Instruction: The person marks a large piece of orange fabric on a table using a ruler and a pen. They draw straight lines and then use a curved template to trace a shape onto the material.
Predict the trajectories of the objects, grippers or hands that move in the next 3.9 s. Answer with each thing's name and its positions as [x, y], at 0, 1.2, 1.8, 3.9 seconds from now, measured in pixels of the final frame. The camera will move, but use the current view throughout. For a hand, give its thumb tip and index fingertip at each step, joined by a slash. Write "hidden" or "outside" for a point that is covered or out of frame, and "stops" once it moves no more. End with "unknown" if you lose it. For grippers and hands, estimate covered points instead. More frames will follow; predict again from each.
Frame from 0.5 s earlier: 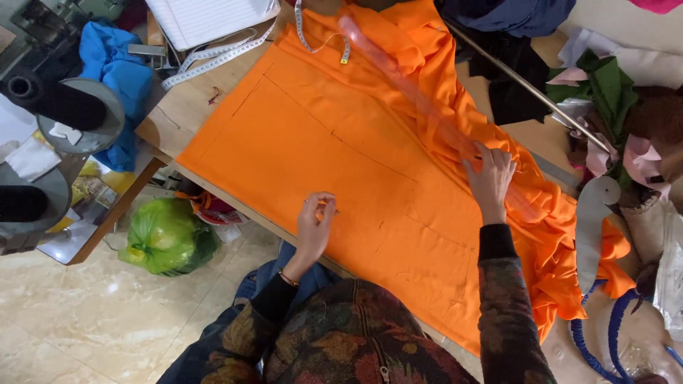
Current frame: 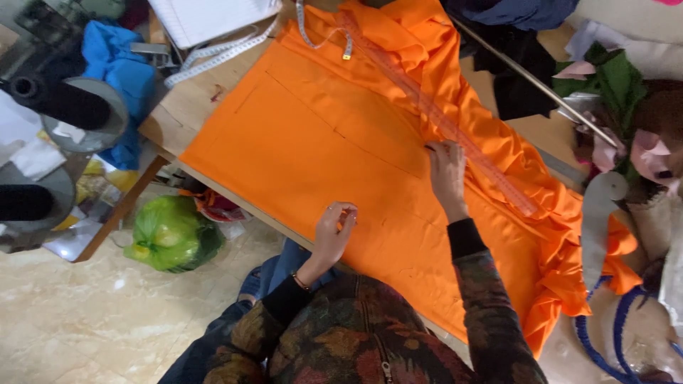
dark marking pen: [432, 148] [429, 162] stops
right hand: [432, 153]/[430, 148] [425, 164]/[432, 150] [426, 164]/[435, 149] [435, 175]/[441, 162]

